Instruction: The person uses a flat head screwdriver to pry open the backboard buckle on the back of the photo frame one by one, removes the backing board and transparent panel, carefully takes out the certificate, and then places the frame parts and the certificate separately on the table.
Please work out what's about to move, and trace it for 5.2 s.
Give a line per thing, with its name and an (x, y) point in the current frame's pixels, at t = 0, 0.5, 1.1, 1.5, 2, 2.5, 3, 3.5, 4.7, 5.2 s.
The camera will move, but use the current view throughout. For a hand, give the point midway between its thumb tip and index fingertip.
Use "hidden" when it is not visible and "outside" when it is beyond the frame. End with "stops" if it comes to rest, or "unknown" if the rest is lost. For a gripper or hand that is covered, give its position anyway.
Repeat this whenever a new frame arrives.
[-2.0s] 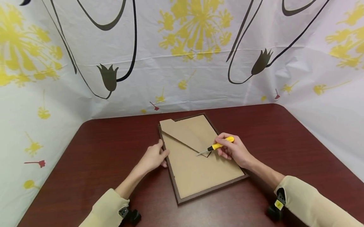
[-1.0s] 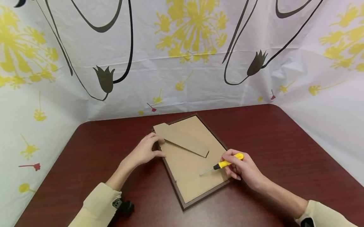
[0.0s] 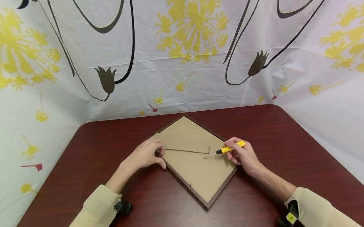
dark brown photo frame: (195, 158) (195, 157) (195, 157) (194, 156) (192, 152) stops
tan backing board with stand: (195, 157) (195, 156) (195, 156) (194, 155) (192, 151) stops
yellow-handled flat head screwdriver: (225, 149) (226, 142) (217, 166) (215, 160) (219, 141) (219, 156) (220, 150) (221, 146) (217, 130) (215, 128)
left hand: (167, 162) (170, 166) (163, 157) (159, 162) (162, 174) (159, 157) (158, 163) (161, 166) (173, 156) (174, 157)
right hand: (229, 145) (230, 138) (220, 161) (218, 155) (222, 138) (222, 151) (224, 145) (225, 142) (218, 131) (214, 129)

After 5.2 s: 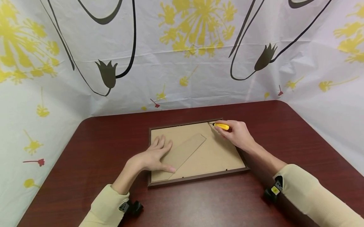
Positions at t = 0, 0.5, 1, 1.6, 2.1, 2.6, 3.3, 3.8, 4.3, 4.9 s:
yellow-handled flat head screwdriver: (219, 125) (218, 123) (216, 118) (214, 119) (215, 116) (209, 107) (214, 110) (209, 105) (209, 106) (218, 112)
right hand: (219, 126) (217, 123) (215, 119) (213, 120) (214, 118) (212, 109) (214, 113) (210, 106) (211, 108) (218, 113)

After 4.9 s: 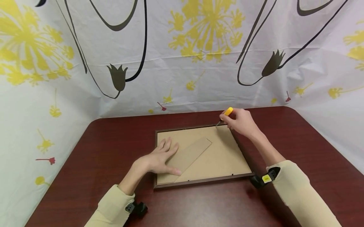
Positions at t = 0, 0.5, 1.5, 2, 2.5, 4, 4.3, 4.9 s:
yellow-handled flat head screwdriver: (224, 117) (243, 112) (268, 127) (270, 140) (270, 151) (276, 170) (277, 169) (269, 168)
right hand: (224, 118) (243, 111) (271, 116) (269, 127) (266, 138) (267, 155) (269, 153) (256, 139)

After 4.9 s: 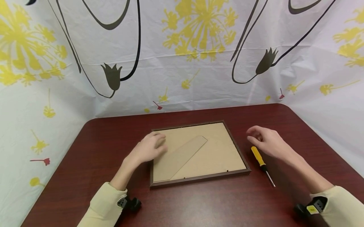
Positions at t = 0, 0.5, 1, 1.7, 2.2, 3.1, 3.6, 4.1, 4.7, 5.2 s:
tan backing board with stand: (195, 151) (195, 151) (195, 151) (195, 151) (195, 151) (203, 146) stops
left hand: (169, 142) (162, 139) (158, 138) stops
right hand: (250, 136) (231, 136) (217, 139) (200, 141) (200, 142) (208, 137) (211, 138) (224, 137) (241, 136) (241, 138)

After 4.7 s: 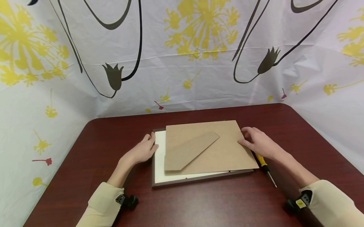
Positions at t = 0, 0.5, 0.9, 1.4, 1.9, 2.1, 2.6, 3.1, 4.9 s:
tan backing board with stand: (206, 147) (206, 146) (207, 142) (210, 140) (229, 130) (238, 127) (258, 124) (278, 122) (291, 129)
right hand: (243, 136) (243, 138) (245, 131) (247, 130) (270, 125) (280, 125) (302, 127) (322, 132) (309, 151)

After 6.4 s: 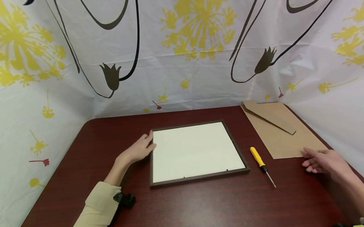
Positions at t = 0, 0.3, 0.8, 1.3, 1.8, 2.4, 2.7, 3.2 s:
left hand: (156, 137) (157, 137) (157, 138) (156, 139) (157, 140) (160, 141) stops
right hand: (305, 154) (305, 148) (286, 140) (267, 135) (248, 133) (226, 135) (224, 133) (223, 135)

